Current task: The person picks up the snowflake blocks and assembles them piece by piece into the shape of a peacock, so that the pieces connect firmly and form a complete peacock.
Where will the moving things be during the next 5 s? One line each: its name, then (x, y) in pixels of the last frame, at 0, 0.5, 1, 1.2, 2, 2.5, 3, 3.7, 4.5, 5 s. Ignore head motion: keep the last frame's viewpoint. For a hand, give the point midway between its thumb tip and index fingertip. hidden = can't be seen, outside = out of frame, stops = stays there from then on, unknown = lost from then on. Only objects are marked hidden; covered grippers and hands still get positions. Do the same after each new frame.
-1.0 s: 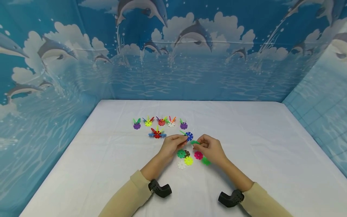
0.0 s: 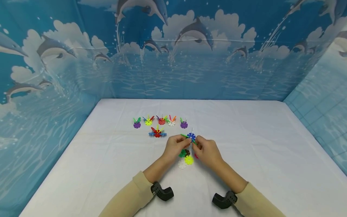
blue-centered snowflake block assembly: (191, 137) (186, 133) (185, 131) (187, 132) (189, 144) (191, 142) (192, 144) (191, 145) (141, 140) (141, 141)
green snowflake disc: (195, 142) (190, 139) (190, 137) (192, 136) (191, 138) (191, 135) (192, 139) (191, 139) (140, 132) (139, 133)
pink snowflake disc: (196, 156) (196, 156) (197, 151) (195, 143) (197, 139) (198, 138) (198, 139) (198, 140) (143, 132) (143, 136)
left hand: (195, 141) (191, 136) (191, 135) (193, 135) (196, 138) (196, 136) (196, 141) (196, 141) (144, 134) (147, 131)
right hand: (201, 147) (201, 146) (202, 150) (200, 140) (201, 140) (203, 136) (203, 136) (203, 137) (206, 138) (209, 139)

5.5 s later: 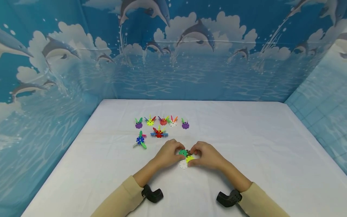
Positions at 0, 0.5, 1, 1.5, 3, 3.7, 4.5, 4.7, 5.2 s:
green snowflake disc: (183, 153) (183, 147) (185, 145) (187, 147) (188, 149) (181, 141) (184, 144) (186, 146) (190, 150)
yellow snowflake disc: (190, 159) (194, 145) (192, 146) (193, 149) (192, 150) (187, 140) (181, 139) (183, 142) (187, 147)
brown snowflake disc: (189, 153) (189, 153) (189, 153) (189, 153) (189, 153) (189, 153) (192, 146) (192, 146) (194, 149)
left hand: (190, 153) (190, 148) (189, 146) (191, 149) (192, 151) (188, 143) (187, 144) (189, 147) (191, 152)
right hand: (194, 159) (198, 150) (199, 149) (198, 149) (199, 150) (197, 146) (197, 147) (198, 147) (201, 148)

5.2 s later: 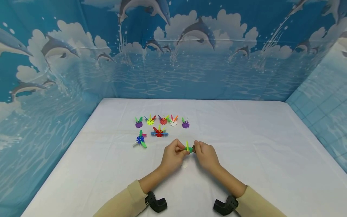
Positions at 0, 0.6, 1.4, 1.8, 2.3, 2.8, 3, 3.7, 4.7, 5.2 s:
green snowflake disc: (190, 149) (190, 148) (188, 148) (189, 147) (182, 143) (182, 141) (182, 140) (184, 142) (182, 140) (179, 137)
yellow snowflake disc: (188, 146) (189, 148) (185, 146) (186, 145) (179, 139) (179, 136) (178, 136) (178, 142) (175, 142) (174, 140)
brown snowflake disc: (194, 148) (195, 148) (192, 150) (194, 148) (189, 140) (188, 138) (187, 136) (184, 135) (181, 134) (178, 131)
light green snowflake disc: (206, 162) (206, 162) (206, 162) (206, 162) (209, 159) (208, 155) (199, 147) (191, 146) (187, 145) (185, 141)
left hand: (192, 151) (192, 151) (189, 150) (190, 149) (187, 143) (186, 141) (186, 142) (190, 144) (187, 143) (185, 140)
right hand: (201, 147) (201, 147) (199, 148) (200, 147) (210, 159) (212, 157) (202, 150) (196, 149) (194, 149) (188, 163)

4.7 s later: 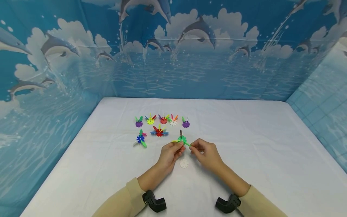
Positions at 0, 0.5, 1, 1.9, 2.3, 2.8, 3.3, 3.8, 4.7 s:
green snowflake disc: (182, 140) (180, 137) (184, 139) (187, 149) (188, 151) (193, 155) (193, 155) (165, 143) (162, 146)
yellow snowflake disc: (176, 142) (174, 140) (176, 140) (186, 155) (187, 157) (194, 162) (193, 162) (166, 150) (164, 153)
brown snowflake disc: (181, 133) (178, 130) (182, 133) hidden hidden hidden hidden hidden (155, 149)
light green snowflake disc: (188, 145) (186, 140) (188, 142) (186, 143) (188, 146) (192, 150) (193, 147) (164, 135) (162, 139)
white snowflake disc: (184, 163) (184, 163) (194, 146) (194, 146) (194, 147) (196, 150) (198, 150) hidden hidden
left hand: (188, 143) (186, 140) (188, 142) (191, 143) (192, 146) (196, 152) (197, 150) (169, 137) (166, 134)
right hand: (195, 148) (189, 162) (195, 145) (197, 141) (198, 142) (200, 142) stops

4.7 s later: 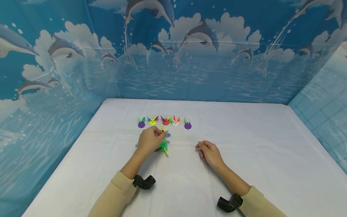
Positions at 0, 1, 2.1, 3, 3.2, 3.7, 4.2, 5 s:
red-centered snowflake assembly with blue wings: (163, 132) (162, 133) (191, 143) (191, 143) (190, 143) (187, 142) stops
purple-centered snowflake block assembly: (188, 125) (188, 125) (188, 125) (188, 125) (188, 125) (184, 126) (184, 126) (199, 136)
left hand: (168, 135) (166, 133) (197, 143) (197, 143) (195, 142) (194, 141) stops
right hand: (202, 145) (202, 145) (201, 145) (203, 128) (199, 125) (196, 127) (192, 128) (208, 139)

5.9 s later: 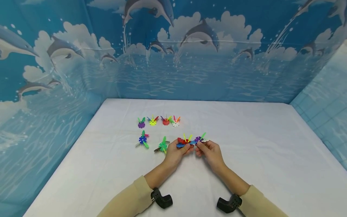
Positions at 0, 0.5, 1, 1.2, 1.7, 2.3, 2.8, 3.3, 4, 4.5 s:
red-centered snowflake assembly with blue wings: (187, 142) (182, 138) (184, 142) (184, 142) (183, 140) (183, 140) (181, 141) (181, 144) (177, 136) (178, 137)
purple-centered snowflake block assembly: (198, 140) (195, 136) (198, 142) (198, 143) (197, 140) (197, 139) (195, 142) (194, 144) (191, 136) (193, 140)
white-centered snowflake block assembly: (176, 123) (176, 123) (176, 123) (176, 123) (188, 122) (191, 130) (189, 133) (189, 135) (185, 129) (187, 129)
left hand: (194, 144) (191, 140) (193, 142) (192, 142) (192, 141) (191, 140) (191, 140) (191, 143) (187, 135) (188, 136)
right hand: (203, 145) (210, 133) (187, 125) (183, 125) (195, 123) (200, 130) (198, 133) (196, 136) (203, 125) (178, 123)

